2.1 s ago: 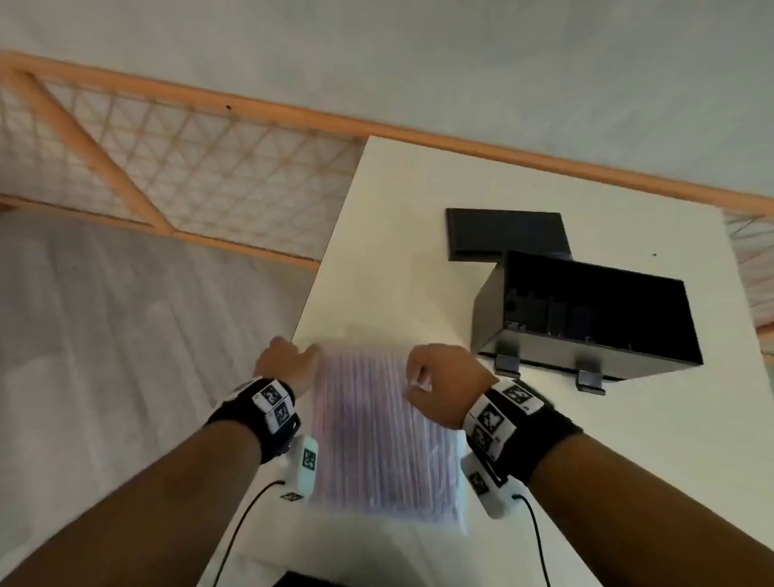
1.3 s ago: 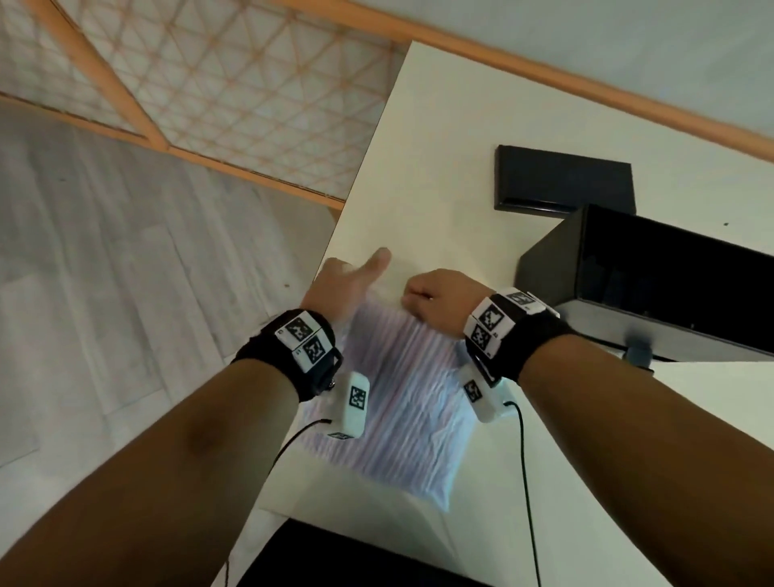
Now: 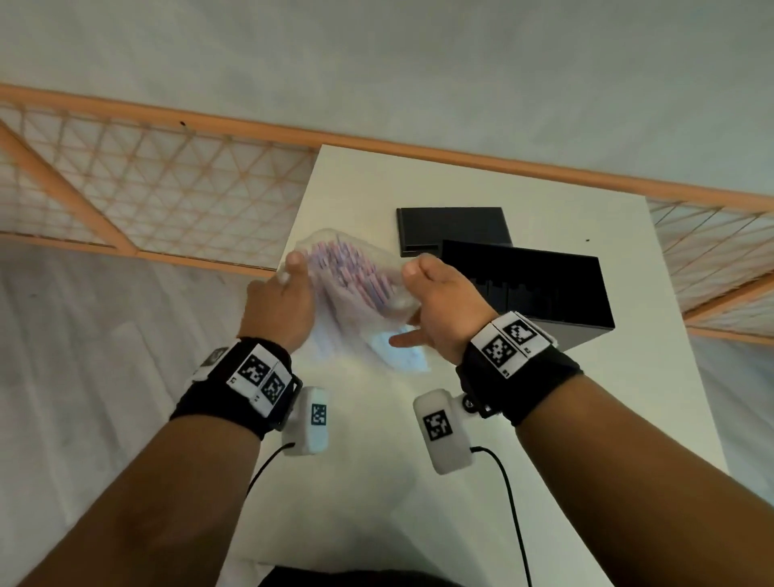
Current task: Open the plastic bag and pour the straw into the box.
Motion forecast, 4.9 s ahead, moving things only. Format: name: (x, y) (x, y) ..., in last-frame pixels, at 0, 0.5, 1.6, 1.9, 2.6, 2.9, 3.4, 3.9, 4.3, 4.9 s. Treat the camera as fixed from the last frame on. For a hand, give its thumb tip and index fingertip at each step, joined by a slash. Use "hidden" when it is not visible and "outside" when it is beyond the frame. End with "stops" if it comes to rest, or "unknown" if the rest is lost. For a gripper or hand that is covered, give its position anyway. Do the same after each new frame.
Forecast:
clear plastic bag: (360, 294) (413, 212) (541, 195) (533, 210) (610, 201) (608, 203) (638, 142) (707, 44) outside (743, 180)
bunch of pink and blue striped straws: (357, 290) (401, 226) (530, 211) (513, 228) (576, 262) (592, 271) (621, 268) stops
left hand: (291, 245)/(300, 287) (304, 170)/(374, 217) (517, 284)/(488, 219) (487, 305)/(473, 252) (538, 232)/(500, 187) (539, 214)/(492, 150) (547, 178)/(485, 139) (470, 109)/(451, 101) (637, 186)/(638, 137) (595, 276)/(627, 95)
right hand: (397, 263)/(395, 289) (453, 176)/(440, 215) (497, 262)/(531, 190) (501, 297)/(527, 226) (551, 241)/(588, 170) (603, 187)/(598, 179) (678, 107)/(673, 102) outside (667, 119)/(719, 96) (611, 136)/(592, 211)

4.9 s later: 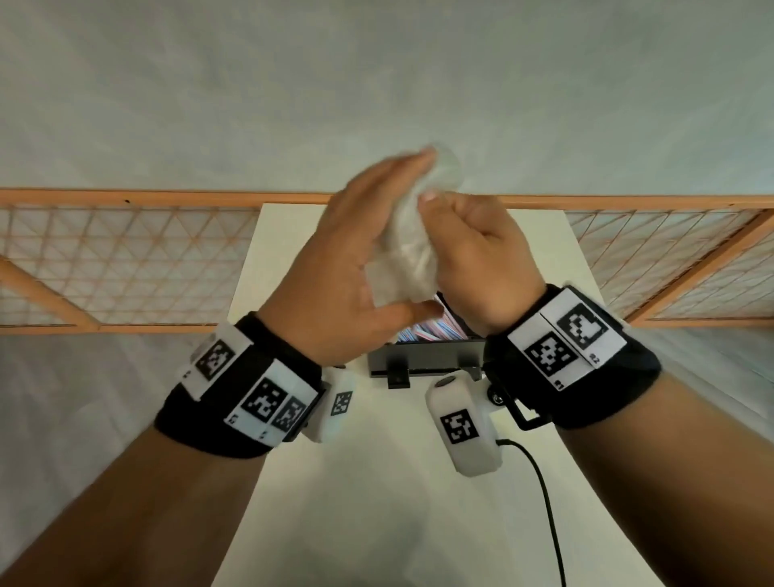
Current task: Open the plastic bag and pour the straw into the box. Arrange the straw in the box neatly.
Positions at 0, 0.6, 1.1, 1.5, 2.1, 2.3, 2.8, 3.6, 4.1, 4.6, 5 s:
clear plastic bag: (408, 240) (392, 290) (276, 287) (308, 335) (282, 363) (271, 376) (235, 416) stops
bunch of pink and blue striped straws: (429, 328) (429, 328) (429, 328) (429, 328) (374, 332) (376, 337) (381, 336) (381, 331) (376, 325) stops
open black box: (438, 349) (438, 349) (442, 321) (446, 324) (441, 358) (441, 369) stops
left hand: (440, 303)/(419, 160) (407, 300)/(411, 256) (276, 300)/(267, 279) (327, 334)/(285, 331) (336, 384)/(294, 350) (338, 380)/(296, 345) (363, 400)/(335, 403) (395, 371)/(370, 398) (385, 361)/(367, 397) (376, 360)/(376, 381) (381, 382)/(376, 392)
right hand: (420, 190)/(425, 249) (406, 259)/(380, 297) (427, 351)/(438, 338) (448, 353)/(448, 338) (454, 398)/(445, 389) (449, 413)/(444, 406) (423, 403)/(451, 401) (430, 410)/(441, 400) (428, 413)/(423, 393) (436, 395)/(457, 399) (445, 385)/(466, 378)

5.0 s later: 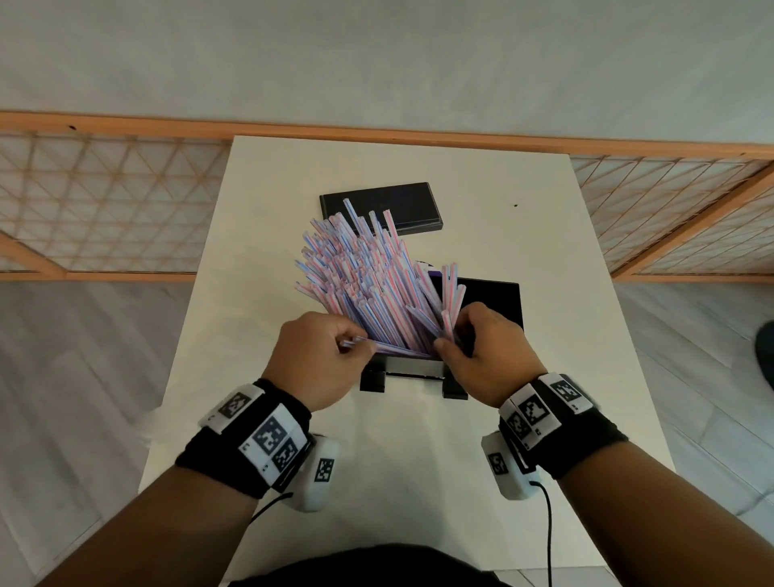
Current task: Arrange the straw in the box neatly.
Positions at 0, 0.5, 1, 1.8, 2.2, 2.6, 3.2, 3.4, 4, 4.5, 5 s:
left hand: (371, 340)/(365, 350) (378, 336)/(366, 347) (382, 364)/(348, 342) (390, 342)/(369, 347) (383, 333)/(361, 343) (371, 329)/(361, 341) (397, 332)/(364, 353) (368, 338)/(357, 354) (403, 351)/(367, 366) stops
right hand: (439, 342)/(461, 336) (431, 319)/(440, 317) (421, 357)/(449, 330) (416, 351)/(437, 354) (403, 352)/(426, 356) (392, 356)/(418, 350) (414, 359)/(427, 357) (413, 347)/(426, 355) (449, 337)/(455, 344) (452, 323)/(461, 327) (445, 310)/(453, 319)

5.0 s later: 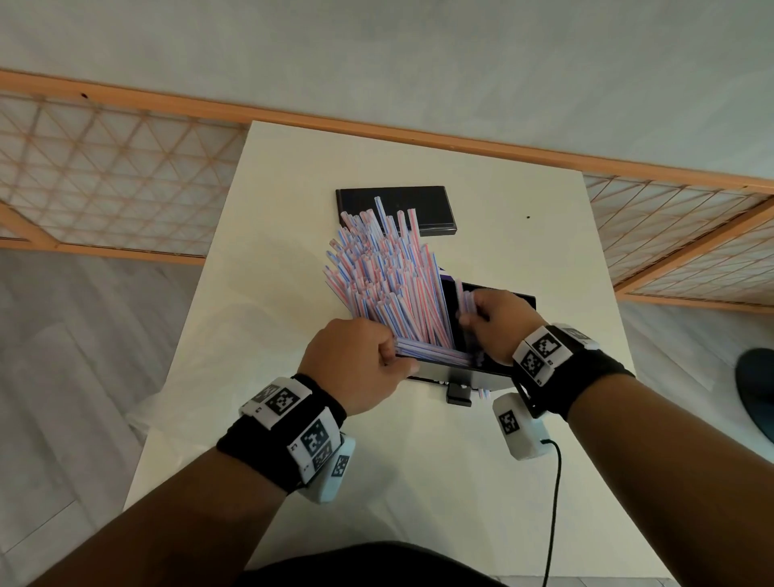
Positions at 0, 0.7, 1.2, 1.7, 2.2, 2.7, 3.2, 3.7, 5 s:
left hand: (416, 357)/(384, 365) (397, 329)/(365, 336) (422, 313)/(400, 263) (400, 298)/(341, 254) (416, 353)/(383, 296) (406, 351)/(380, 304) (411, 347)/(383, 306) (407, 349)/(380, 306) (400, 335)/(376, 308)
right hand: (461, 316)/(469, 326) (433, 345)/(458, 339) (407, 331)/(416, 283) (418, 332)/(432, 276) (449, 323)/(474, 293) (492, 310)/(489, 294) (412, 342)/(440, 307) (445, 302)/(438, 290) (457, 310)/(445, 288)

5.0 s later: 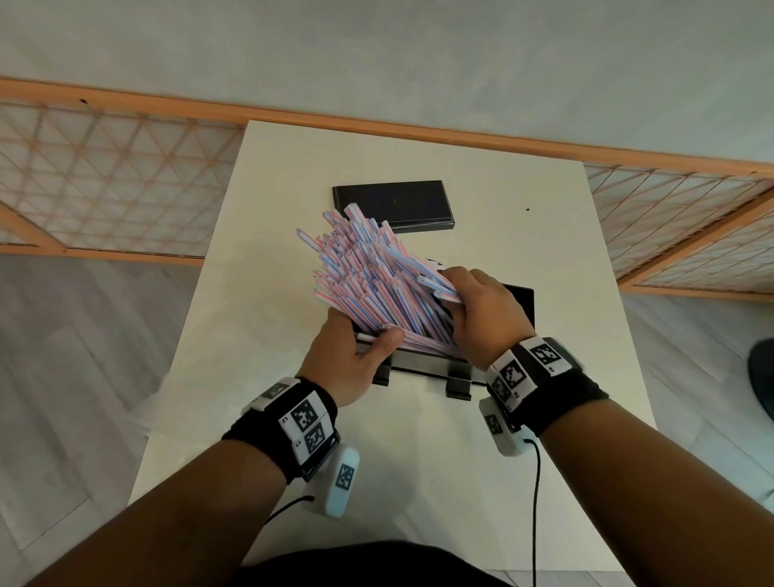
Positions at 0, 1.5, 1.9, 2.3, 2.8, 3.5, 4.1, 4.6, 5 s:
bunch of pink and blue striped straws: (377, 282) (380, 281) (391, 275) (386, 263) (384, 263) (391, 281) (380, 277) (385, 279) (395, 281)
left hand: (395, 330)/(371, 303) (392, 327)/(380, 310) (382, 303)/(371, 307) (417, 311)/(391, 319) (406, 312)/(393, 294) (401, 290)/(364, 269) (404, 317)/(397, 289) (359, 309)/(354, 315) (338, 287)/(343, 286)
right hand: (452, 303)/(440, 282) (444, 334)/(468, 344) (428, 338)/(452, 366) (411, 327)/(431, 333) (415, 316)/(420, 289) (459, 327)/(485, 316) (434, 310)/(441, 295) (435, 291)/(442, 274) (452, 317)/(473, 308)

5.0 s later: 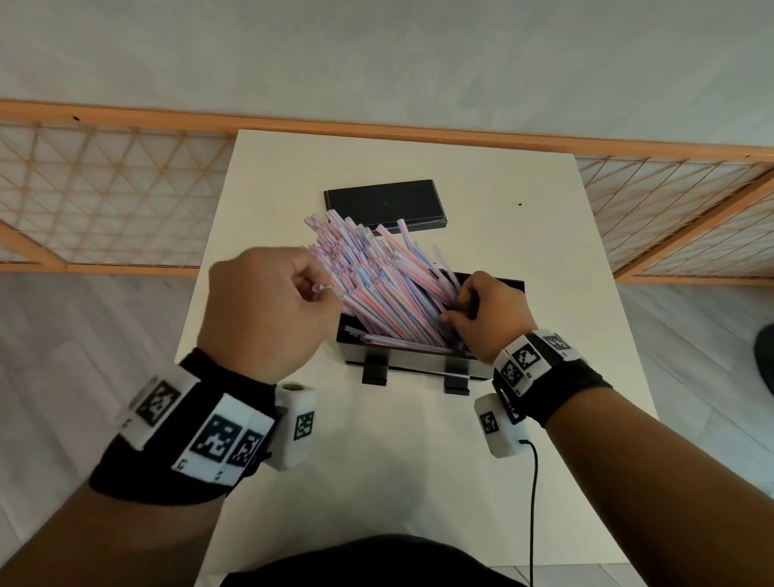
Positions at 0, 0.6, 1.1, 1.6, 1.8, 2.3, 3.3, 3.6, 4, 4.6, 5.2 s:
bunch of pink and blue striped straws: (385, 281) (420, 305) (387, 281) (374, 280) stops
left hand: (326, 290)/(330, 288) (435, 225)/(433, 218) (325, 239)/(313, 282) (398, 351)/(399, 351) (394, 351)/(399, 346) (392, 356)/(398, 350) (392, 354)/(395, 347) (391, 354)/(394, 347) (392, 354)/(397, 346) (394, 354)/(399, 345) (338, 296)/(327, 325)
right hand: (445, 315)/(465, 305) (440, 299)/(442, 262) (406, 342)/(433, 340) (441, 318)/(454, 303) (441, 318)/(447, 303) (430, 309)/(447, 284) (426, 311)/(423, 308) (421, 295)/(414, 279) (434, 318)/(447, 282) (436, 303)/(430, 275) (412, 344)/(428, 347)

